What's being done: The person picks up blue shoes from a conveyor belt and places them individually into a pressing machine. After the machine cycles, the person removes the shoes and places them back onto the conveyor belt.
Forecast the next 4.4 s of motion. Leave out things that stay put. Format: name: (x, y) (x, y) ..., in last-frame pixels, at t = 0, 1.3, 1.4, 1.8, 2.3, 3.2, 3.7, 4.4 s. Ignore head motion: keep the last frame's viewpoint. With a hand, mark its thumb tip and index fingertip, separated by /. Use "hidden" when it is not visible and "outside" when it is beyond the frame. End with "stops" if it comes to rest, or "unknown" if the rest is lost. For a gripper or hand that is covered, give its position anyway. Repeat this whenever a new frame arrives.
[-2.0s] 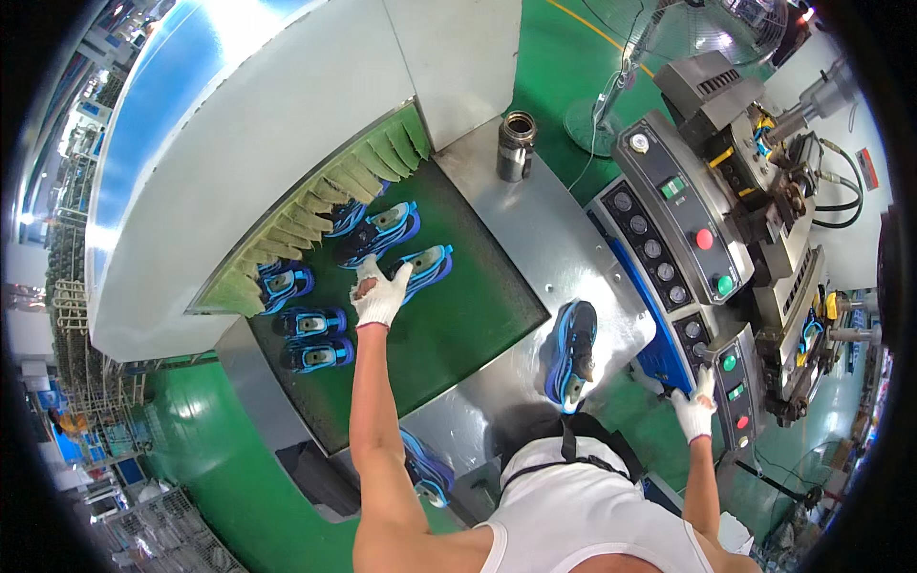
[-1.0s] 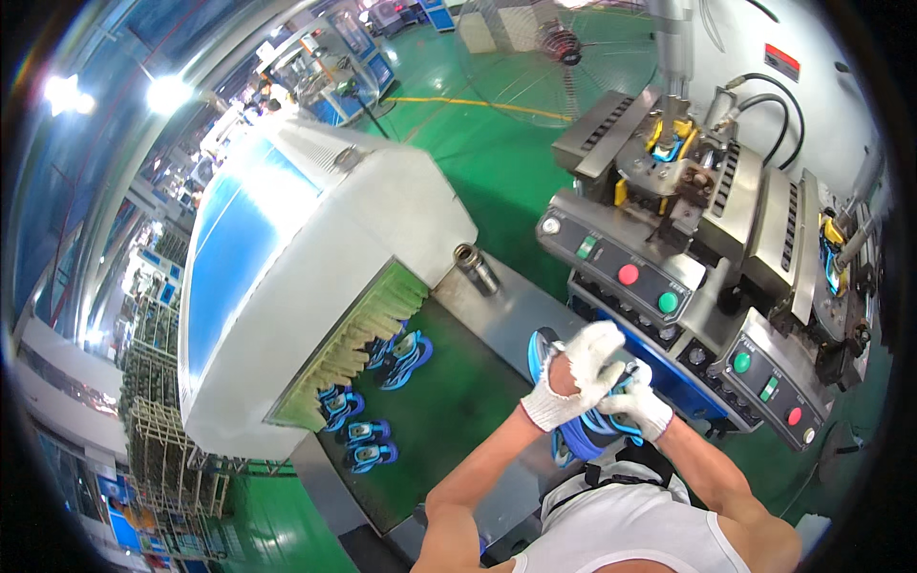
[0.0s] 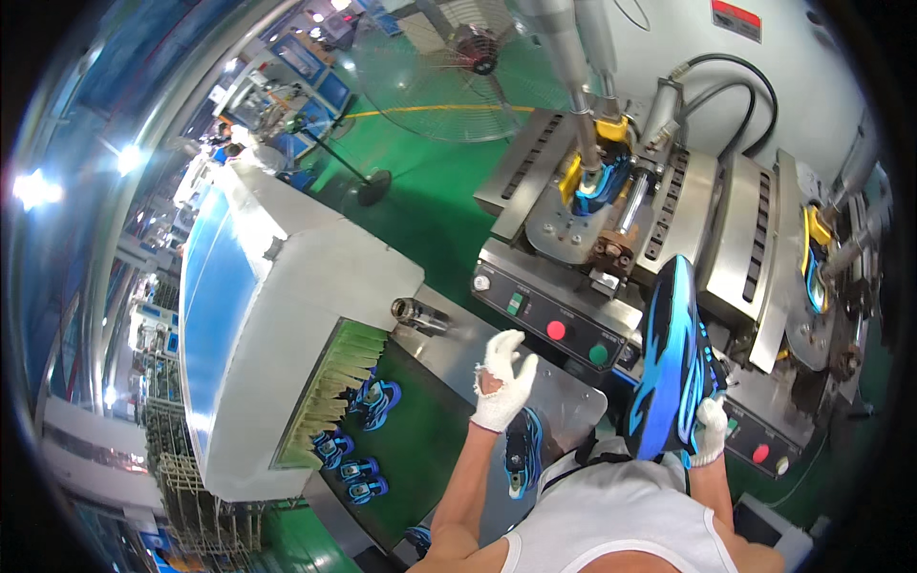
blue and black sneaker: (673, 361) (678, 335) (646, 295) (598, 186) (611, 184) (573, 195) (573, 195) hidden
blue and black sneaker: (523, 451) (523, 451) (523, 451) (523, 451) (523, 451) (520, 444) (521, 464) outside
blue and black sneaker: (602, 183) (567, 176) (529, 214) (448, 429) (484, 457) (489, 454) (492, 450) outside
left hand: (532, 360)/(521, 335) (556, 198)/(535, 166) (517, 246)/(494, 214) (450, 449)/(430, 435) (501, 479)/(477, 473) (505, 480)/(483, 467) (493, 474)/(477, 451) outside
right hand: (697, 399)/(695, 376) (687, 375)/(685, 354) (657, 331)/(656, 317) (592, 172)/(596, 175) (597, 170)/(600, 172) (520, 457)/(543, 422) (522, 466)/(541, 451) unknown

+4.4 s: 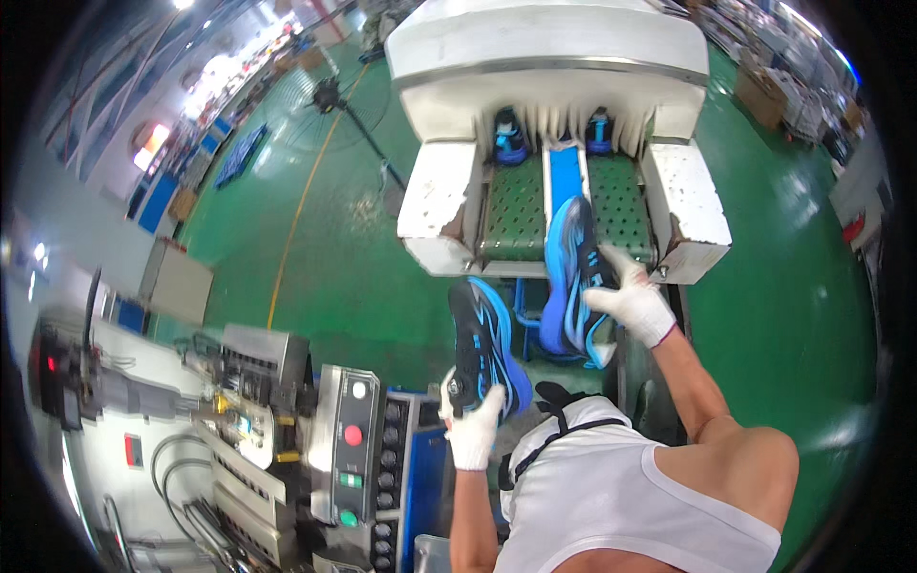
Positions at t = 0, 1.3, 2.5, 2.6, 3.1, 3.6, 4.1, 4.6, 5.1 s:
blue and black sneaker: (576, 284) (599, 159) stops
blue and black sneaker: (487, 348) (493, 157) stops
left hand: (498, 390)/(461, 368) outside (493, 516)/(486, 537) (492, 513)/(476, 536) (470, 509)/(460, 525) (470, 511)/(462, 523) (485, 496)/(485, 510) outside outside
right hand: (589, 296)/(601, 248) (490, 160)/(487, 135) (548, 209)/(541, 182) (552, 206)/(545, 181) (556, 215)/(547, 187) (550, 210)/(542, 185) (513, 258)/(499, 235) (504, 382)/(503, 368) (449, 438)/(442, 420)

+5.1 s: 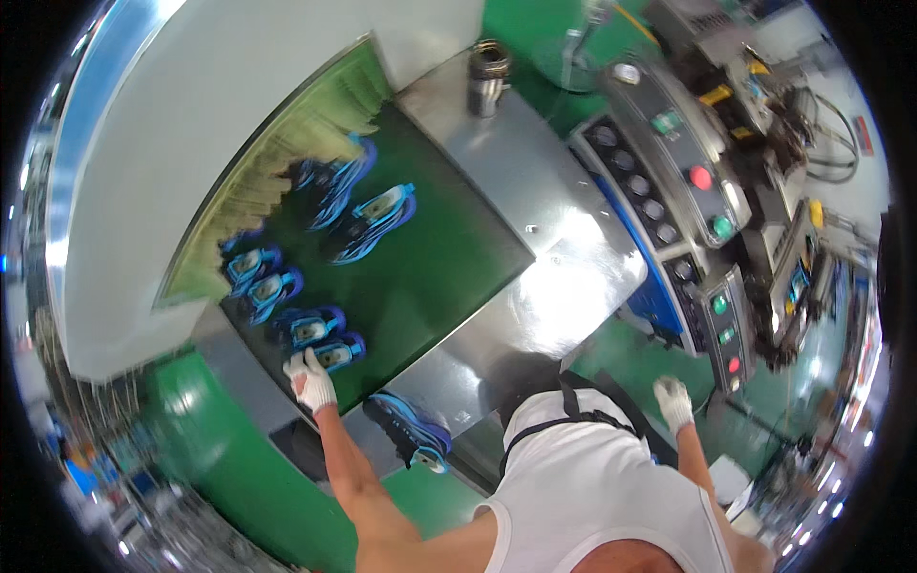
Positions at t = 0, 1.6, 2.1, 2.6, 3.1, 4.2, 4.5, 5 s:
blue and black sneaker: (755, 93) (755, 93) (755, 93) (755, 93) (755, 93) (755, 93) (714, 88) (737, 98)
blue and black sneaker: (798, 284) (812, 299) (607, 327) (573, 280) (573, 289) stops
blue and black sneaker: (330, 354) (770, 401) (778, 254) (811, 280) stops
blue and black sneaker: (374, 222) (374, 222) (374, 222) (374, 222) (354, 235) (773, 302) (776, 309) (776, 180)
left hand: (307, 351)/(304, 356) (805, 293)/(800, 281) (600, 356)/(579, 311) (589, 312)/(557, 278) (355, 235)/(326, 235) (744, 95)/(738, 59) (709, 89)/(694, 54) (705, 111)/(694, 65)
right hand: (657, 386)/(662, 379) (760, 409)/(758, 404) (776, 246)/(774, 252) (745, 283)/(773, 271) (680, 344)/(707, 316) (781, 346)/(771, 300) (783, 352)/(775, 308) (777, 200)/(767, 186)

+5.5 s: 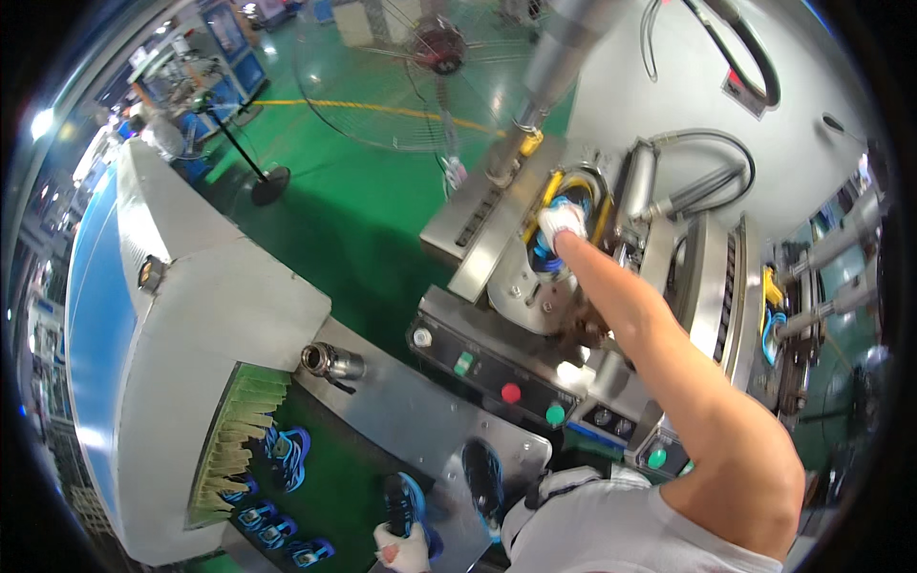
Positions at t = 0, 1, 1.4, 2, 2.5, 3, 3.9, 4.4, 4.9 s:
blue and black sneaker: (407, 513) (430, 502) (407, 511) (634, 557) hidden hidden hidden hidden hidden
blue and black sneaker: (484, 484) (484, 484) (475, 478) outside hidden hidden hidden hidden hidden
blue and black sneaker: (556, 233) (529, 230) stops
blue and black sneaker: (311, 552) (311, 552) (311, 552) hidden hidden hidden (299, 570) (330, 550) (626, 531)
left hand: (417, 527)/(388, 527) (451, 519)/(425, 518) (418, 528)/(387, 522) outside/(581, 533) outside outside/(655, 561) (294, 568)/(275, 568) (332, 557)/(324, 554) (653, 527)/(687, 514)
right hand: (544, 221)/(549, 222) (516, 457)/(524, 411) (476, 491)/(499, 472) outside unknown

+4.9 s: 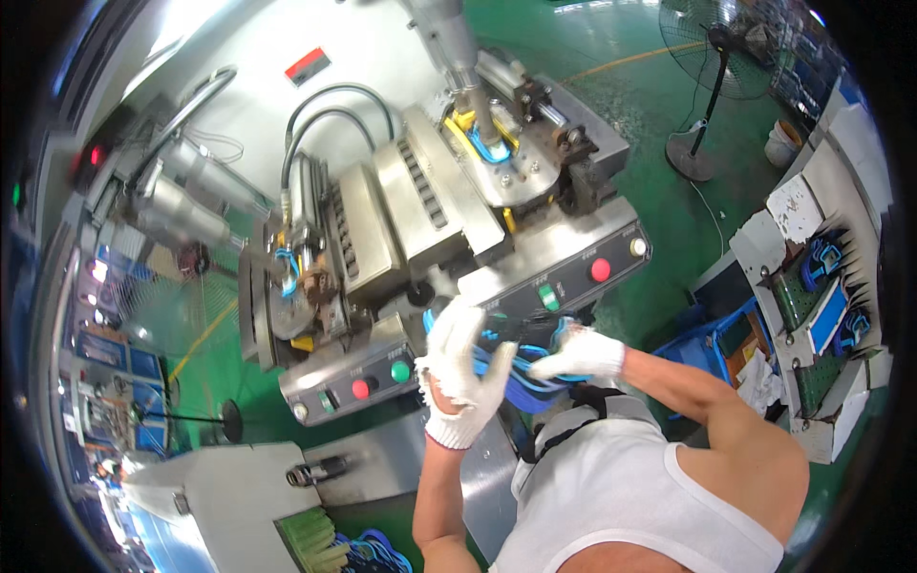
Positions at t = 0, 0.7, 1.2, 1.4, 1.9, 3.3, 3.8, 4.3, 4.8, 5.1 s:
blue and black sneaker: (484, 139) (484, 139) (497, 172) (487, 175) (488, 194) (453, 442) stops
blue and black sneaker: (288, 269) (288, 269) (288, 269) (288, 269) (288, 269) (288, 269) (288, 269) (288, 269) (288, 269) (321, 255)
blue and black sneaker: (516, 365) (611, 264) (615, 266) (619, 272) (575, 197) (514, 143) stops
blue and black sneaker: (380, 553) (380, 553) (380, 553) (380, 553) (380, 553) (380, 553) (392, 541) (432, 456) (477, 304) (475, 292)
left hand: (491, 346)/(473, 316) (486, 172)/(459, 168) (496, 169)/(471, 172) (494, 184)/(474, 181) (473, 237)/(456, 222) (396, 533)/(397, 549) (389, 547)/(384, 549) (426, 450)/(408, 441) (319, 295)/(299, 282) (336, 265)/(301, 257)
right hand: (536, 383)/(543, 364) (633, 293)/(621, 276) (628, 297)/(629, 304) (633, 309)/(634, 314) (584, 219)/(590, 227) (528, 328)/(499, 293) (516, 428)/(506, 395) (440, 469)/(434, 444) (508, 319)/(487, 307) (509, 312)/(492, 286)

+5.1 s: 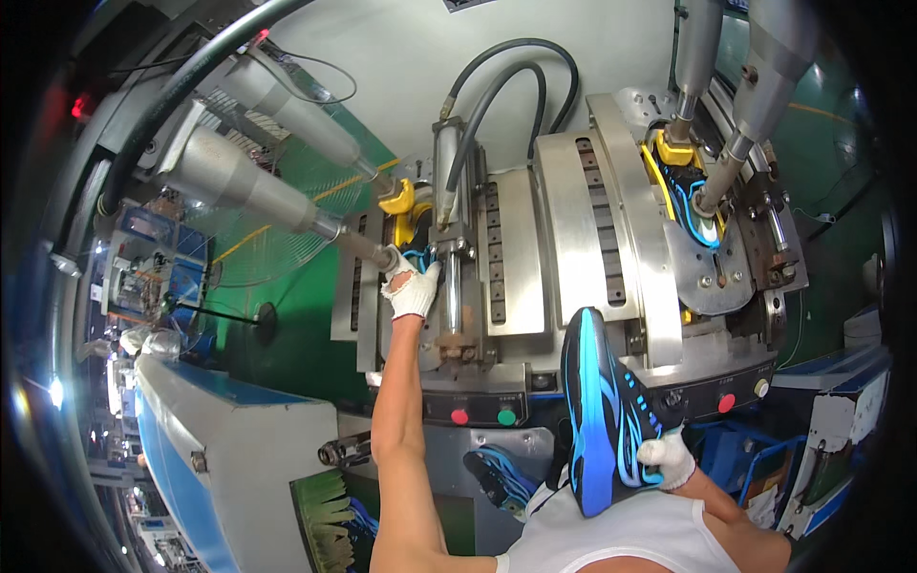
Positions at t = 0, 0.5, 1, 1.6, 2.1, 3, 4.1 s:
blue and black sneaker: (502, 480) (502, 480) (502, 480) (502, 480) (502, 480) (622, 525) hidden
blue and black sneaker: (418, 251) (390, 284) (425, 489) (478, 513) (475, 503) (576, 504) hidden
blue and black sneaker: (609, 411) (547, 392) (437, 255) (396, 317) (331, 428) stops
left hand: (434, 265)/(392, 245) (387, 293)/(346, 271) (440, 516)/(407, 513) (510, 518)/(478, 528) (511, 507)/(492, 509) (567, 530)/(541, 517) (730, 509)/(736, 485)
right hand: (635, 452)/(624, 397) (591, 410)/(587, 385) (417, 248)/(423, 243) (404, 262)/(411, 243) (516, 450)/(495, 415) (618, 537)/(653, 507) unknown

